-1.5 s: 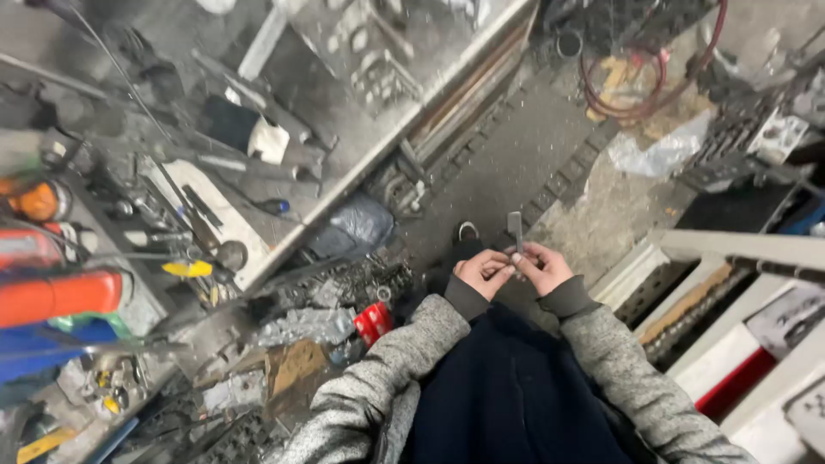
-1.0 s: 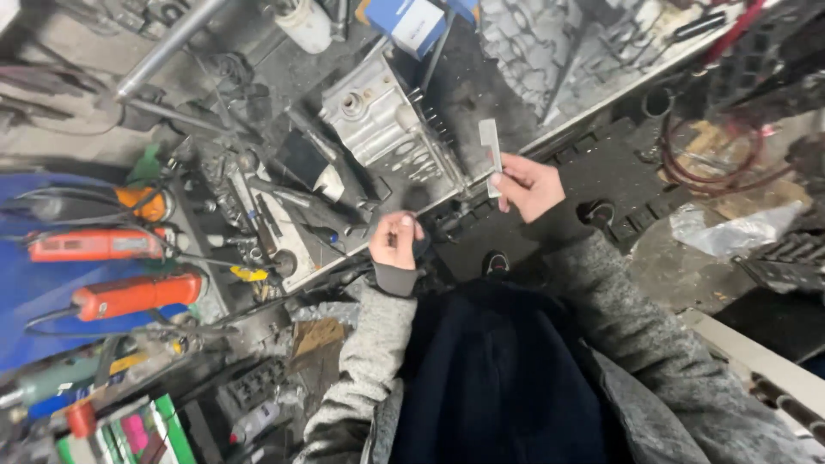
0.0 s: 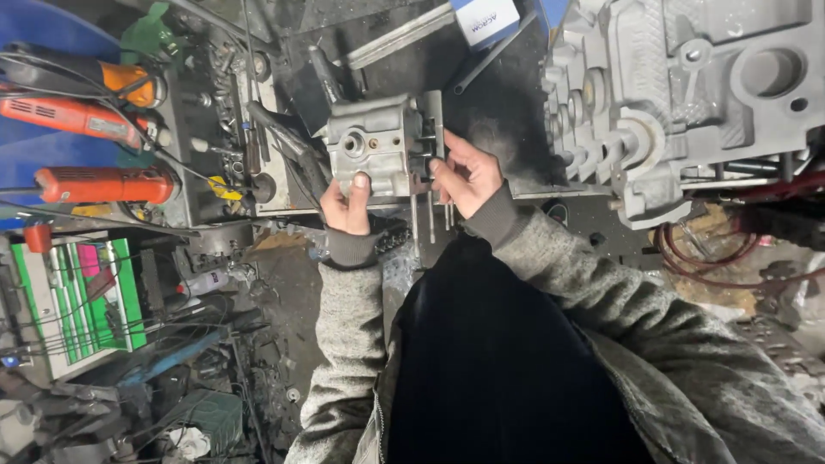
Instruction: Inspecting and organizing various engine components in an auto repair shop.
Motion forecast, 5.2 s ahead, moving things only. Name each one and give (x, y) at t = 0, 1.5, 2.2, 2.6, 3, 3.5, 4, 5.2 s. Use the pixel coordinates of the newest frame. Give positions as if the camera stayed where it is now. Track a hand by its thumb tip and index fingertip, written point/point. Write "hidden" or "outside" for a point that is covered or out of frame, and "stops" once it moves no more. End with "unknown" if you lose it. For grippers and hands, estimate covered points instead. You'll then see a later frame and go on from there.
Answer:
small steel depth gauge: (436, 134) (436, 146) (447, 162) (446, 160) (448, 160) (448, 158) (467, 159) (471, 161)
small aluminium cylinder head with studs: (379, 152) (376, 151) (392, 158) (389, 159) (393, 159) (392, 158) (403, 159) (401, 149)
left hand: (361, 180)/(368, 177) (364, 184)/(358, 155) (383, 204)/(381, 176) (380, 207)/(384, 177) (378, 208)/(387, 179) (380, 191)/(368, 160) (368, 197)/(378, 165) (344, 213)/(368, 196)
right hand: (435, 167)/(436, 128) (434, 175)/(437, 141) (446, 177)/(446, 154) (446, 177)/(447, 151) (446, 174)/(449, 155) (445, 176)/(451, 152) (464, 169)/(475, 150) (470, 168)/(485, 158)

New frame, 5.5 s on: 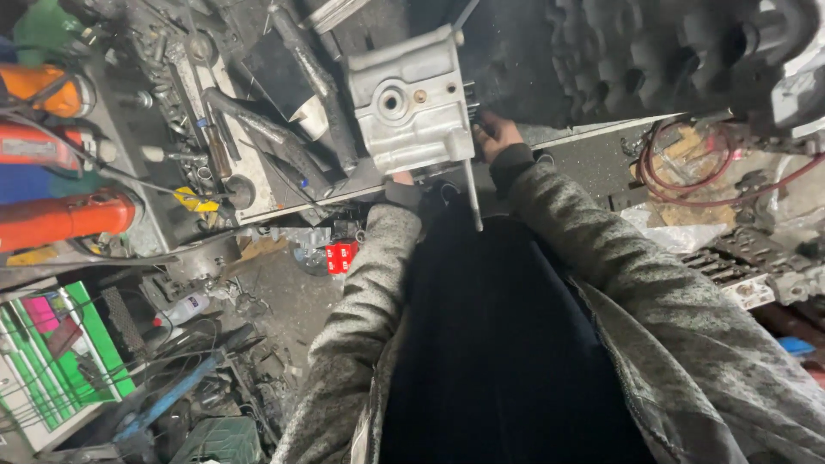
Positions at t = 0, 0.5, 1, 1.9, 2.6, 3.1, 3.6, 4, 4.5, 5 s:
small steel depth gauge: (477, 126) (488, 118) (512, 96) (468, 115) (471, 118) (470, 109) (472, 105) (468, 91) (474, 92) (481, 81)
small aluminium cylinder head with studs: (410, 107) (424, 69) (403, 78) (393, 93) (402, 94) (405, 88) (407, 95) (408, 100) (416, 93) (413, 102)
left hand: (384, 149)/(401, 133) (384, 130)/(401, 121) (428, 161)/(408, 138) (435, 155)/(407, 161) (438, 161)/(408, 165) (431, 165)/(409, 140) (435, 184)/(400, 141) (419, 171)/(402, 141) (413, 158)/(391, 129) (415, 171)/(371, 129)
right hand: (473, 129)/(481, 115) (485, 119)/(486, 99) (506, 102)/(509, 92) (467, 135)/(467, 111) (469, 130)/(473, 108) (470, 125)/(470, 101) (472, 123)/(472, 98) (470, 117)/(468, 87) (472, 116)/(474, 86) (482, 110)/(487, 77)

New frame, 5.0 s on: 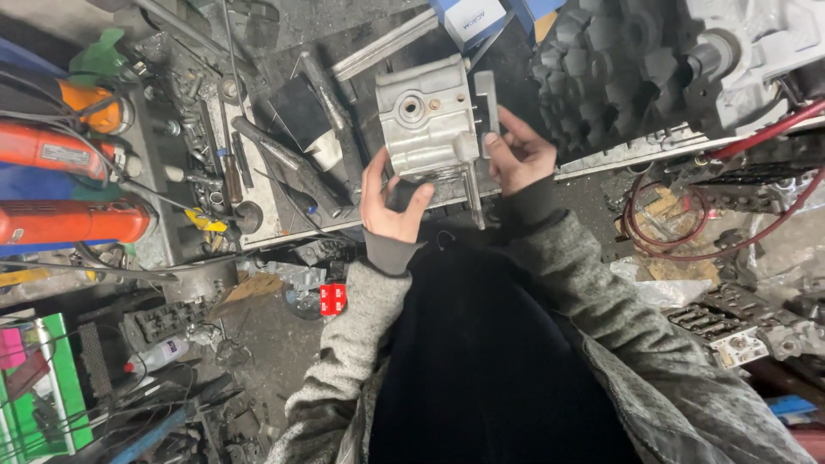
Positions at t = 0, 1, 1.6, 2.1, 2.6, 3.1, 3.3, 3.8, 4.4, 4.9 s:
small steel depth gauge: (487, 113) (480, 109) (480, 108) (525, 107) (445, 310) (280, 447) (256, 421) (198, 412) hidden hidden
small aluminium cylinder head with studs: (429, 124) (432, 121) (433, 124) (462, 127) stops
left hand: (429, 182)/(391, 145) (418, 167)/(393, 142) (416, 169)/(391, 142) (416, 188)/(392, 161) (416, 323)/(411, 313) outside outside outside outside outside
right hand: (488, 137)/(492, 111) (484, 138)/(487, 109) (483, 137)/(483, 114) (520, 152)/(526, 119) (461, 307)/(446, 306) (288, 431)/(285, 438) (251, 425)/(250, 421) (180, 415)/(191, 410) (57, 443)/(63, 436) (118, 368)/(130, 379)

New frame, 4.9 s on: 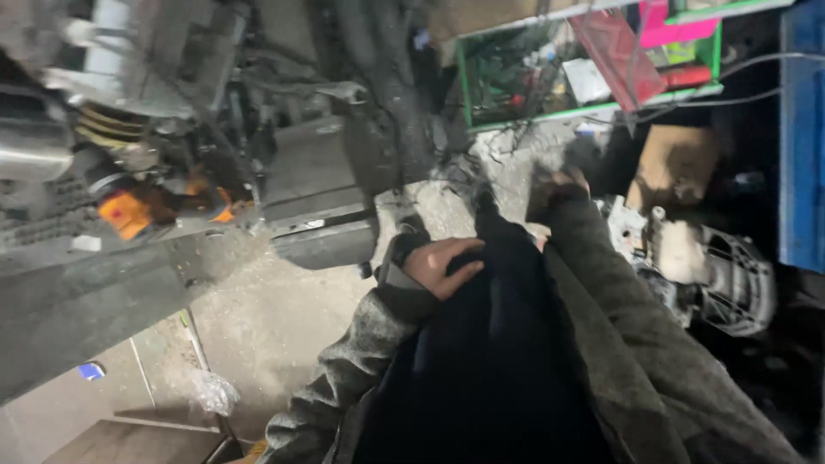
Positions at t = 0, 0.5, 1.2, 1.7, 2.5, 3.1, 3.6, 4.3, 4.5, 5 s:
green tool chest drawer: (586, 71) (579, 74) (573, 63) (575, 52) (575, 52) (575, 52) hidden hidden hidden hidden
left hand: (480, 269)/(479, 244) (533, 219)/(524, 197) (546, 224)/(535, 203) (549, 265)/(544, 233) outside outside outside outside outside outside
right hand: (559, 161)/(531, 166) (573, 126)/(578, 119) (566, 99)/(566, 84) (592, 124)/(603, 95) outside outside outside outside outside outside

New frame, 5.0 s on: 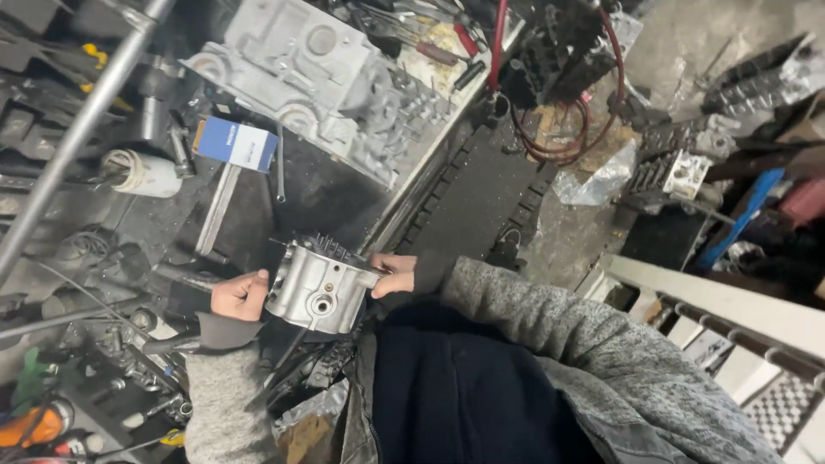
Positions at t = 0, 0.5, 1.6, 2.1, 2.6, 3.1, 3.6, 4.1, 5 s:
small aluminium cylinder head with studs: (318, 286) (435, 301) (633, 214) (600, 230) (610, 219) (615, 231) (625, 213) (622, 211) (644, 223)
left hand: (264, 274)/(257, 296) (402, 276)/(380, 297) (582, 196)/(576, 201) (576, 217)/(566, 211) (604, 218)/(593, 208) (632, 216)/(623, 202) (635, 211)/(626, 203) (637, 212)/(629, 206) (640, 216)/(632, 211)
right hand: (377, 293)/(377, 280) (481, 316)/(466, 286) (640, 243)/(650, 232) (605, 253)/(617, 241) (624, 228)/(625, 226) (625, 238)/(628, 231) (637, 229)/(635, 219) (615, 214)/(627, 217) (637, 243)/(644, 230)

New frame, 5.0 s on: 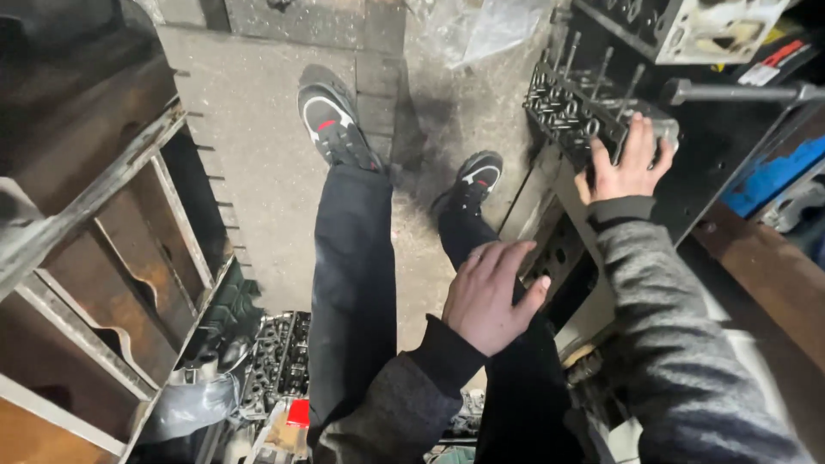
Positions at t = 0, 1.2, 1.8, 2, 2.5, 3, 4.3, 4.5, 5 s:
small aluminium cylinder head with studs: (597, 113) (620, 121) (614, 143) (614, 143) (614, 143) (614, 143) hidden hidden hidden
left hand: (542, 282)/(526, 242) (521, 285)/(507, 246) (391, 460)/(362, 378) outside outside outside outside outside outside
right hand: (581, 177)/(595, 142) (608, 183)/(632, 137) (520, 282)/(553, 228) (451, 366)/(492, 309) outside unknown

